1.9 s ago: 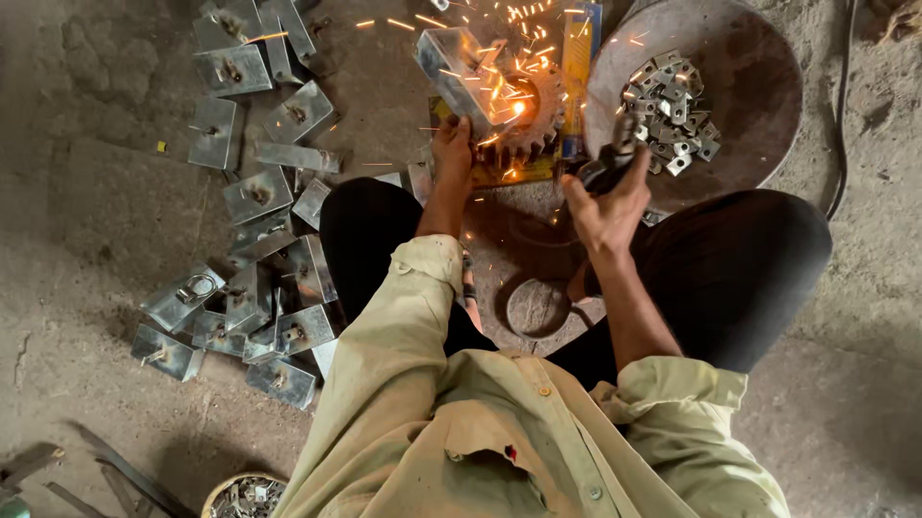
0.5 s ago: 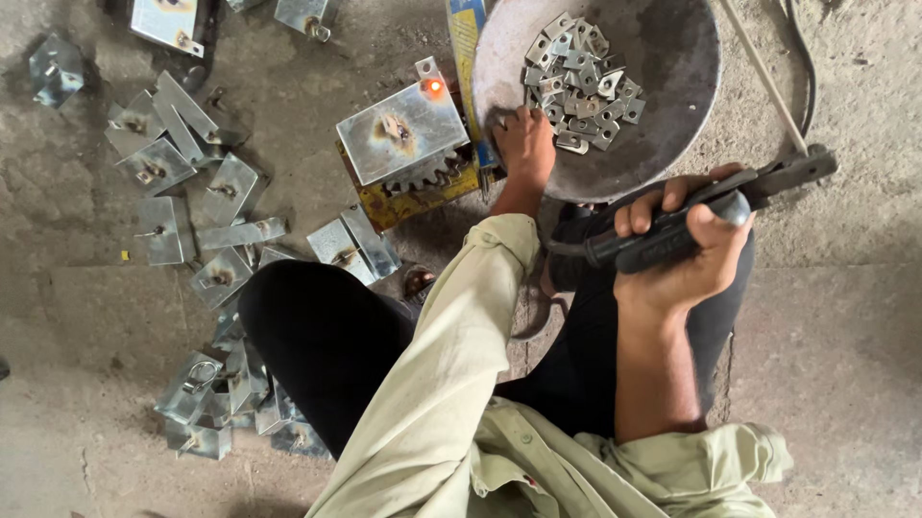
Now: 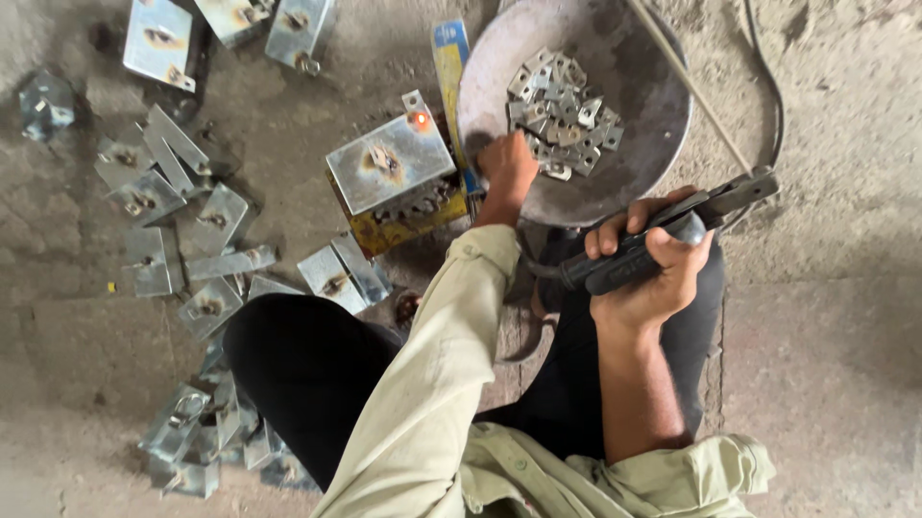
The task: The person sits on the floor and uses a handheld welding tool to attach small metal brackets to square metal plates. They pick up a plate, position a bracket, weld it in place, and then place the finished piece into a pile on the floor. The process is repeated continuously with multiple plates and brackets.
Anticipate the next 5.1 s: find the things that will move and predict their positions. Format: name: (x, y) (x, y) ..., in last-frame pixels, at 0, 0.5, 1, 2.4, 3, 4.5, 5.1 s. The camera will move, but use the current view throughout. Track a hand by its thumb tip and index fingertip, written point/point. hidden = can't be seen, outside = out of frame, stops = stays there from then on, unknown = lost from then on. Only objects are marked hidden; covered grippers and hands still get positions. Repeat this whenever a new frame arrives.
black welding electrode holder: (655, 242) (611, 275) (453, 280) (432, 284) (465, 284) (469, 266) (484, 262)
rectangular steel box plate: (389, 161) (389, 161) (389, 161) (389, 161) (389, 161) (389, 161) (409, 167)
small metal bracket with hole: hidden (395, 229) (366, 216) (368, 222) hidden (376, 221) (387, 227)
left hand: (527, 153)/(522, 146) (405, 231)/(412, 232) (371, 227)/(375, 230) (366, 230)/(375, 238) (366, 225)/(372, 230) (373, 230)/(373, 237) (335, 153)/(349, 163)
right hand: (661, 234)/(681, 191) (613, 262)/(634, 234) (426, 293)/(452, 262) (411, 310)/(426, 273) (453, 270)/(461, 271) (455, 277)/(485, 233) (460, 271)/(493, 229)

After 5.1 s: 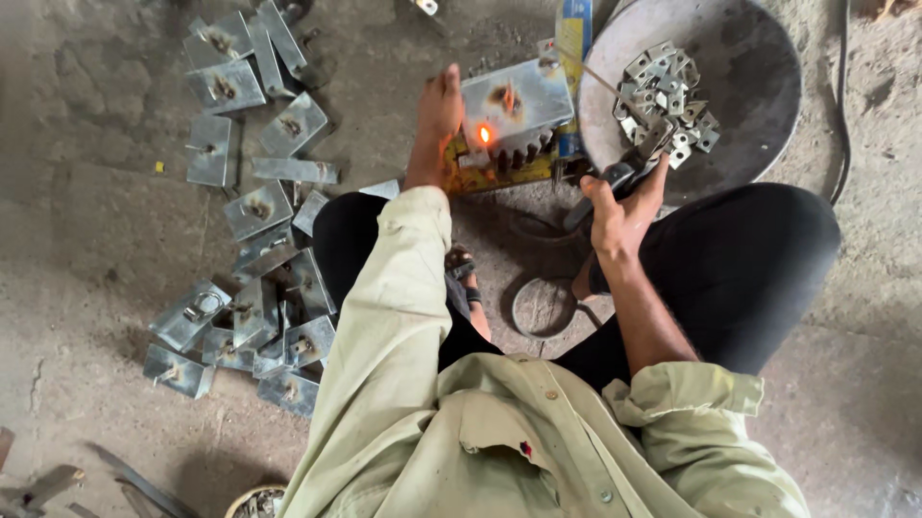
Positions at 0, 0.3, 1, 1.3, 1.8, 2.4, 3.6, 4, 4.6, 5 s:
black welding electrode holder: (622, 176) (621, 165) (589, 172) (572, 176) (566, 172) (562, 170) (570, 167) (585, 164) (599, 156) (592, 176)
rectangular steel box plate: (516, 104) (495, 112) (465, 93) (462, 91) (462, 92) (462, 89) (471, 75) (449, 93) (429, 59) hidden
small metal bracket with hole: (474, 158) (511, 166) hidden hidden hidden hidden hidden (495, 134) hidden hidden
left hand: (455, 68)/(457, 86) (448, 135)/(462, 142) (467, 127)/(466, 122) (468, 129)/(466, 128) (473, 129)/(469, 122) (471, 133)/(454, 118) (474, 130)/(461, 115) (470, 134)/(458, 121) (455, 86)/(440, 72) outside
right hand: (598, 178)/(640, 146) (593, 172)/(635, 145) (564, 192)/(609, 157) (543, 200)/(593, 155) (535, 194)/(573, 156) (533, 195)/(567, 159) (543, 179)/(580, 144) (554, 175)/(619, 132) (551, 164)/(607, 138) (559, 182)/(605, 159)

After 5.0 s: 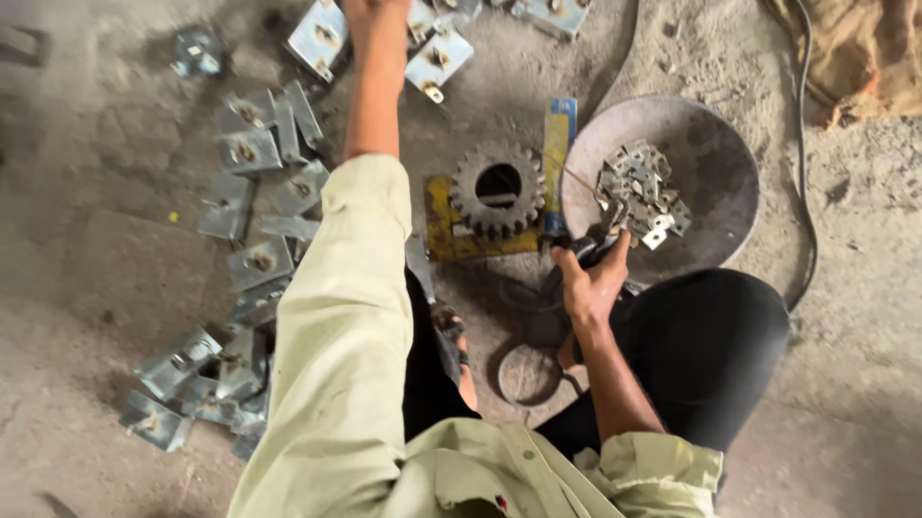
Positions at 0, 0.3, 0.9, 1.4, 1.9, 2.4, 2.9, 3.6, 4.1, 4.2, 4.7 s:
black welding electrode holder: (591, 248) (590, 252) (609, 274) (602, 256) (596, 261) (617, 268) (655, 294) (674, 299) (661, 291) (661, 287) (680, 299)
rectangular steel box plate: (418, 262) (418, 262) (418, 262) (418, 262) (411, 257) (383, 338) (291, 428) (229, 467) (200, 481) (207, 456) (366, 195)
left hand: outside (330, 137)/(333, 141) (373, 336)/(360, 325) (416, 264)/(389, 260) (445, 286)/(441, 273) (397, 379)/(396, 370) (277, 428)/(293, 425) (206, 481)/(233, 470) (147, 516)/(174, 490) (151, 486)/(190, 473) (327, 229)/(336, 220)
right hand: (560, 249)/(602, 233) (556, 259)/(591, 240) (617, 250)/(645, 214) (607, 236)/(631, 209) (597, 243)/(626, 207) (620, 249)/(650, 215) (666, 272)/(691, 249) (687, 283)/(705, 259) (675, 275)/(698, 247) (674, 269)/(695, 245) (684, 275)/(702, 260)

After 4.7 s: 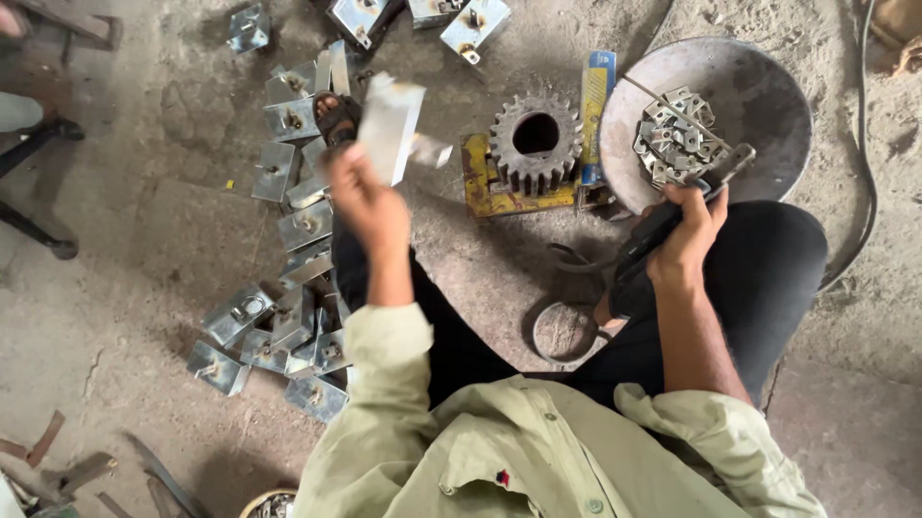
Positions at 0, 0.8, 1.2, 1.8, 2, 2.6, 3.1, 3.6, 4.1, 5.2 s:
black welding electrode holder: (674, 213) (728, 169) (816, 167) (818, 155) (799, 174) (697, 199) (597, 197) (605, 199) (594, 198) (590, 192)
rectangular steel box plate: (389, 129) (553, 109) stops
small metal bracket with hole: hidden hidden hidden hidden hidden (499, 173) (511, 146) (520, 157) (509, 147) (515, 153)
left hand: (358, 155)/(365, 151) (499, 121)/(494, 115) (680, 164)/(693, 141) (666, 167)/(658, 158) (665, 168)/(670, 146) (486, 157)/(485, 152) (523, 146)/(520, 147) (523, 155)/(502, 141) (515, 154)/(511, 155) (519, 159)/(525, 168)
right hand: (675, 188)/(694, 174) (729, 161)/(739, 145) (824, 159)/(837, 137) (822, 151)/(836, 132) (815, 161)/(822, 139) (703, 180)/(719, 160) (586, 186)/(612, 165) (594, 189)/(617, 174) (569, 200)/(606, 173) (563, 200)/(594, 171)

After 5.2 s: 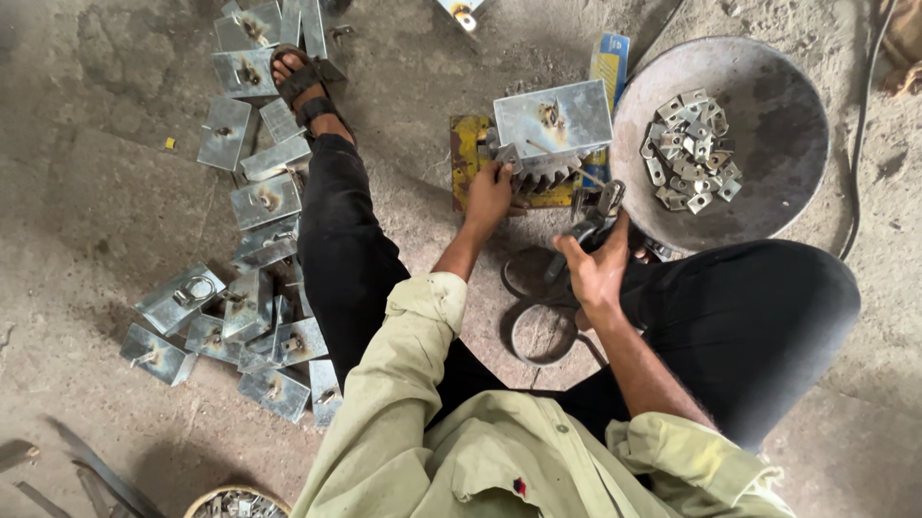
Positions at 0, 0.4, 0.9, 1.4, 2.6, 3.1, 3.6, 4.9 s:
black welding electrode holder: (594, 230) (586, 223) (590, 222) (586, 222) (599, 224) (600, 225) (600, 221) (649, 231)
small metal bracket with hole: (506, 155) (516, 159) (518, 161) (521, 162) (524, 161) hidden hidden (503, 180)
left hand: (510, 165)/(516, 173) (513, 164)/(516, 173) (514, 165)/(519, 176) (514, 163)/(519, 178) (515, 168)/(521, 176) (514, 167)/(517, 180) (514, 162)/(519, 176) (497, 90)/(483, 85)
right hand: (564, 237)/(599, 205) (556, 235)/(593, 204) (559, 231)/(593, 207) (561, 232)/(593, 209) (573, 229)/(601, 206) (582, 225)/(603, 206) (570, 229)/(598, 200) (642, 224)/(667, 206)

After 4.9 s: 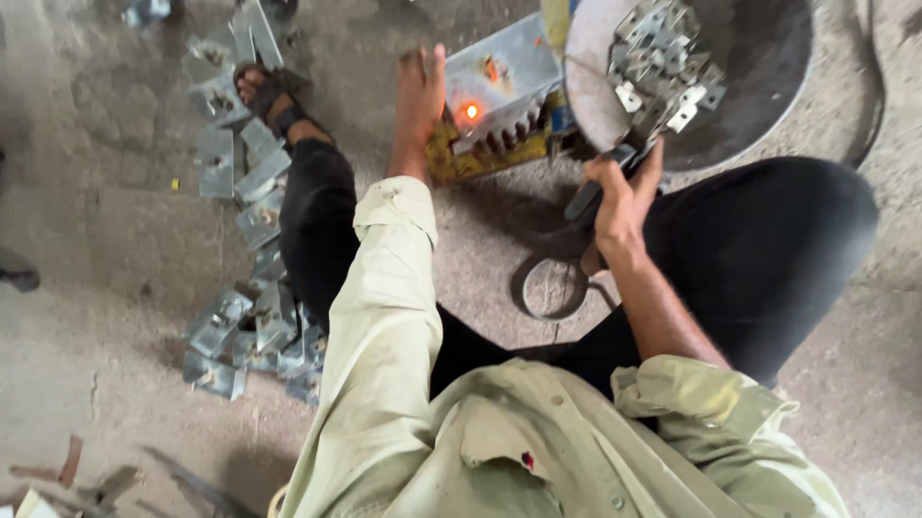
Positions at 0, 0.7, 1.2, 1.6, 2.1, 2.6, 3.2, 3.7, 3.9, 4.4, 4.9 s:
black welding electrode holder: (612, 167) (620, 154) (565, 170) (558, 167) (564, 163) (563, 165) (563, 166) (631, 147) (654, 147) (811, 167) (856, 122)
rectangular steel box plate: (498, 72) (480, 93) (462, 75) (462, 70) (462, 70) (467, 66) (468, 67) (468, 70) (484, 71) (508, 63) (508, 63)
small metal bracket with hole: (465, 142) (529, 138) (541, 109) hidden hidden hidden hidden hidden (540, 35) (542, 17) outside
left hand: (435, 48)/(422, 46) (447, 109)/(458, 100) (453, 115)/(454, 107) (457, 118)/(453, 108) (456, 112)/(457, 104) (458, 109)/(459, 100) (460, 110)/(459, 103) (463, 110)/(465, 105) (501, 106)/(501, 101) (573, 105)/(569, 111) (632, 78)/(653, 37)
right hand: (602, 160)/(627, 135) (592, 162)/(617, 139) (536, 193)/(578, 149) (532, 187)/(576, 139) (535, 184)/(589, 135) (532, 186)/(570, 144) (530, 186)/(560, 151) (599, 151)/(635, 122) (623, 148)/(659, 129) (832, 157)/(849, 128) (859, 118)/(874, 92)

